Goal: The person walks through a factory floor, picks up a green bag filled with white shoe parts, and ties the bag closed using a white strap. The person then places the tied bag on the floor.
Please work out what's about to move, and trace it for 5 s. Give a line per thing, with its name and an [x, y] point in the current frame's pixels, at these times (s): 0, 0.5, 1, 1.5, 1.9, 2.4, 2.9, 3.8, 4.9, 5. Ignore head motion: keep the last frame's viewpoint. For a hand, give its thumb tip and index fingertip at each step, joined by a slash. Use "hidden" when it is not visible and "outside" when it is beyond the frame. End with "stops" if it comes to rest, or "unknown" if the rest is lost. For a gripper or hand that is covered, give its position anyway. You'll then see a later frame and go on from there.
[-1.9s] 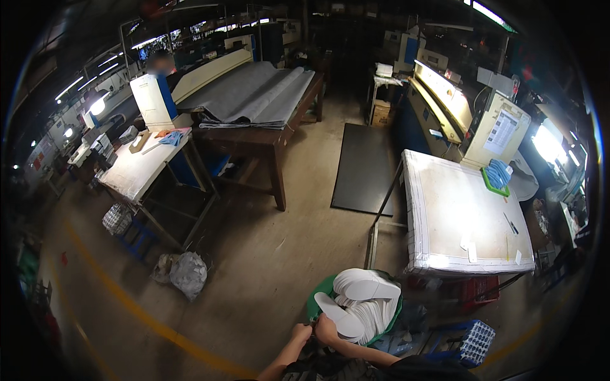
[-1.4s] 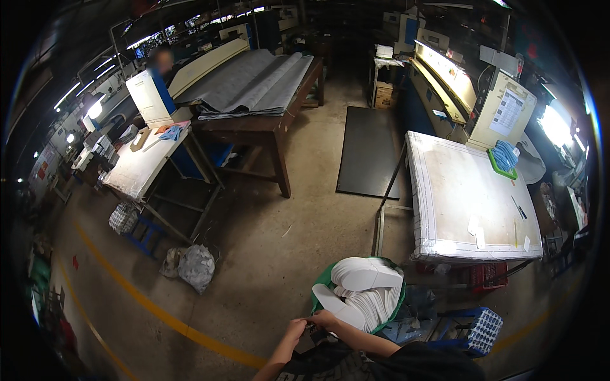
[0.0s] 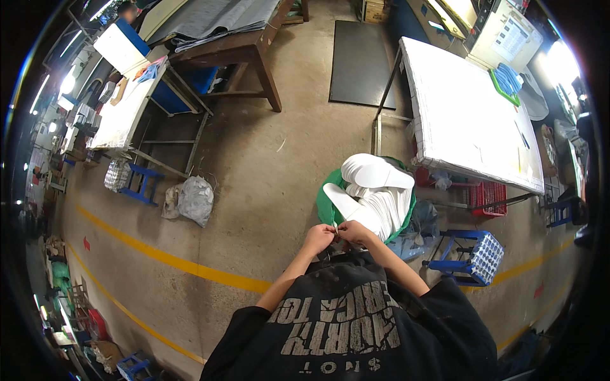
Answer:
white strap: [336, 230] [340, 227] [344, 231] [343, 225] [331, 224] [328, 224] [326, 229] stops
left hand: [331, 233]/[332, 230] [337, 225]/[339, 228] [343, 230]/[343, 232] [341, 225]/[346, 226] [330, 223]/[332, 226] [329, 227]/[330, 226] [322, 226]/[325, 226] [323, 226]/[327, 226] [319, 228]/[323, 229] [318, 226]/[322, 227]
right hand: [337, 232]/[336, 235] [341, 231]/[343, 228] [344, 231]/[342, 234] [343, 227]/[346, 220] [333, 227]/[333, 219] [328, 221]/[330, 219] [327, 227]/[327, 223] stops

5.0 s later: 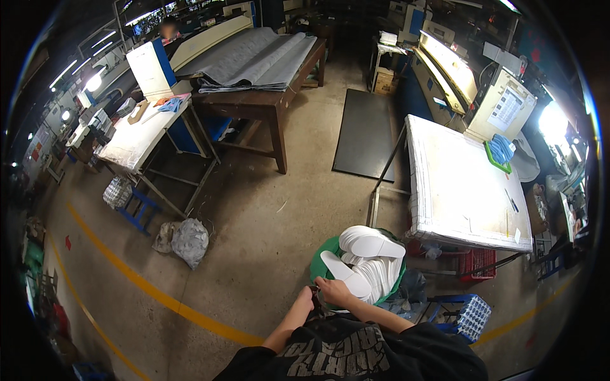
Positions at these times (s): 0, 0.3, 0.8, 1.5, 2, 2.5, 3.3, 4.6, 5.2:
green bag of white insoles: [360, 267] [361, 267] [361, 267] [364, 264] [363, 265] [365, 263] [362, 269] [336, 262] [326, 266]
white strap: [315, 288] [318, 302] [321, 294] [326, 287] [325, 294] [329, 290] [372, 277] [363, 282] [352, 281]
left hand: [310, 287]/[313, 289] [312, 287]/[314, 291] [316, 294]/[317, 291] [322, 284]/[325, 288] [322, 281]/[326, 285] [323, 281]/[327, 284] [324, 293]/[327, 294] [356, 274]/[360, 266] [333, 298]/[338, 291]
right hand: [322, 292]/[319, 284] [322, 294]/[322, 284] [321, 290]/[323, 282] [329, 285]/[334, 281] [330, 290]/[333, 296] [336, 289]/[335, 298] [408, 256]/[410, 253] [378, 279]/[381, 275] [373, 262]/[365, 276]

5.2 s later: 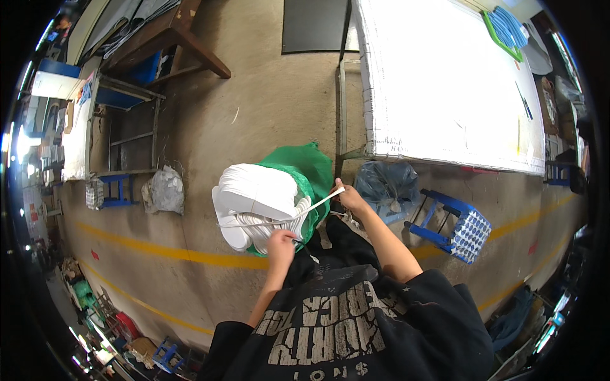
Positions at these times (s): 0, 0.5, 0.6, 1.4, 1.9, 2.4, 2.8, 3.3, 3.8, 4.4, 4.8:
green bag of white insoles: [273, 200] [267, 204] [266, 204] [282, 191] [275, 194] [272, 197] [273, 202] [282, 197] [279, 199] [274, 202] [270, 203]
white strap: [313, 207] [305, 218] [303, 219] [318, 207] [311, 211] [310, 207] [315, 214] [317, 222] [305, 201] [295, 200] [294, 203]
left hand: [287, 240]/[292, 231] [308, 225]/[294, 225] [304, 224]/[293, 229] [351, 210]/[339, 206] [356, 218]/[334, 206] [339, 212]/[338, 204] [329, 220]/[324, 210] [340, 224]/[339, 212] [335, 219]/[331, 217] [326, 219]/[325, 222] [336, 228]/[328, 230]
right hand: [334, 179]/[329, 196] [324, 207]/[323, 206] [324, 208]/[323, 206] [347, 204]/[347, 200] [344, 206]/[334, 202] [336, 198]/[330, 199] [341, 203]/[333, 203] [343, 205]/[341, 202] [348, 206]/[355, 199] [339, 221]/[327, 212] [344, 218]/[339, 207]

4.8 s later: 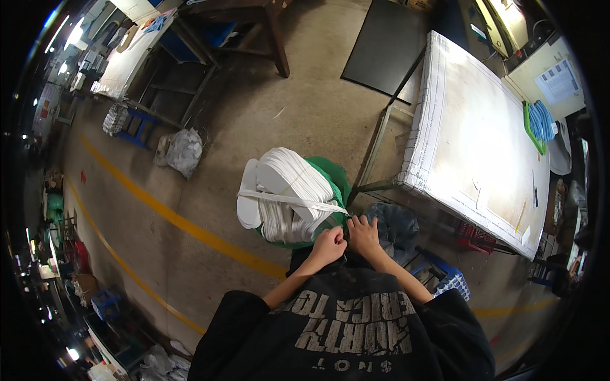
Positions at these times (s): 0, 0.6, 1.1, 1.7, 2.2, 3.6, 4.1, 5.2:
green bag of white insoles: [292, 195] [283, 197] [282, 193] [297, 189] [299, 194] [331, 202] [338, 193] [340, 186]
white strap: [313, 204] [324, 247] [336, 228] [343, 224] [323, 226] [350, 221] [361, 249] [354, 228]
left hand: [343, 239]/[335, 238] [312, 258]/[317, 254] [323, 252]/[323, 260] [315, 240]/[314, 243] [288, 240]/[289, 234] [332, 227]/[332, 230] [348, 215]/[345, 215] [336, 206]/[337, 202]
right hand: [351, 235]/[349, 224] [344, 235]/[341, 231] [351, 205]/[346, 205] [371, 200]/[366, 208] [362, 219]/[364, 217] [370, 228]/[372, 230] [378, 256]/[373, 260] [352, 231]/[354, 236]

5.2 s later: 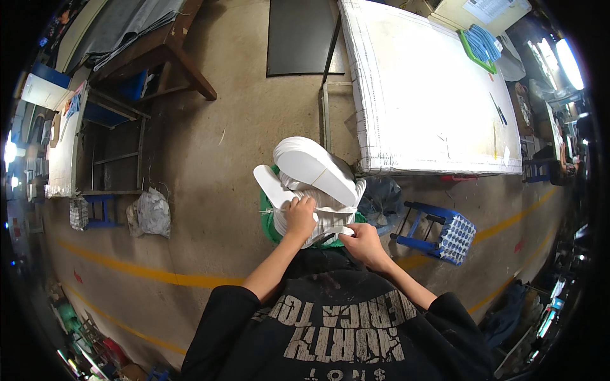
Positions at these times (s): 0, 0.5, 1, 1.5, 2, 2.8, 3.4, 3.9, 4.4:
green bag of white insoles: [309, 192] [311, 199] [311, 200] [303, 215] [321, 230] [332, 231] [331, 227] [326, 228] [320, 228]
white strap: [339, 229] [332, 245] [386, 231] [429, 305] [425, 271] [341, 215] [332, 214] [322, 217] [317, 217]
left hand: [313, 212]/[313, 208] [320, 216]/[319, 219] [299, 200]/[304, 196] [281, 159]/[285, 168] [309, 194]/[311, 189] [309, 225]/[313, 215] [303, 217]/[314, 210] [300, 215]/[306, 217] [289, 211]/[298, 212]
right hand: [338, 236]/[342, 238] [331, 255]/[333, 255] [416, 232]/[408, 230] [483, 329]/[480, 325] [423, 283]/[416, 284] [343, 237]/[344, 223] [334, 238]/[335, 223] [320, 243]/[324, 227] [329, 224]/[331, 221]

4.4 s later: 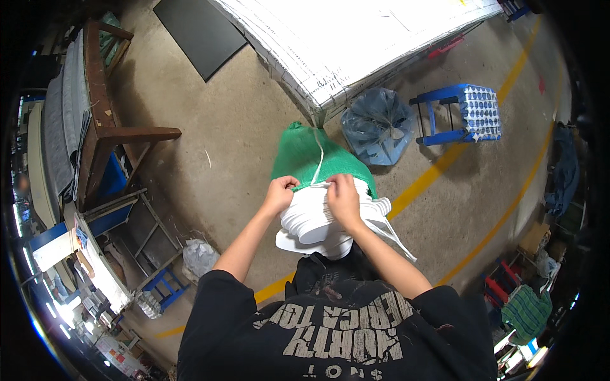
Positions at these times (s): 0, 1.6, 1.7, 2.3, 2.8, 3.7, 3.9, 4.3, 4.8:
green bag of white insoles: [326, 192] [311, 200] [311, 200] [309, 195] [309, 194] [304, 196] [305, 196] stops
white strap: [316, 183] [315, 178] [315, 178] [300, 204] [292, 191] [262, 183] [260, 181] [231, 171] [223, 115]
left hand: [289, 193]/[298, 188] [292, 213]/[286, 199] [293, 215]/[288, 201] [279, 190]/[285, 193] [268, 180]/[277, 181] [229, 183]/[234, 177] [236, 179]/[231, 174] [177, 195]/[166, 182] [327, 215]/[296, 187]
right hand: [329, 185]/[330, 179] [291, 186]/[290, 196] [291, 186]/[290, 196] [289, 182]/[289, 190] [309, 170]/[307, 158] [299, 179]/[297, 176] [301, 179]/[299, 176] [303, 179]/[300, 174] [248, 161]/[258, 169]

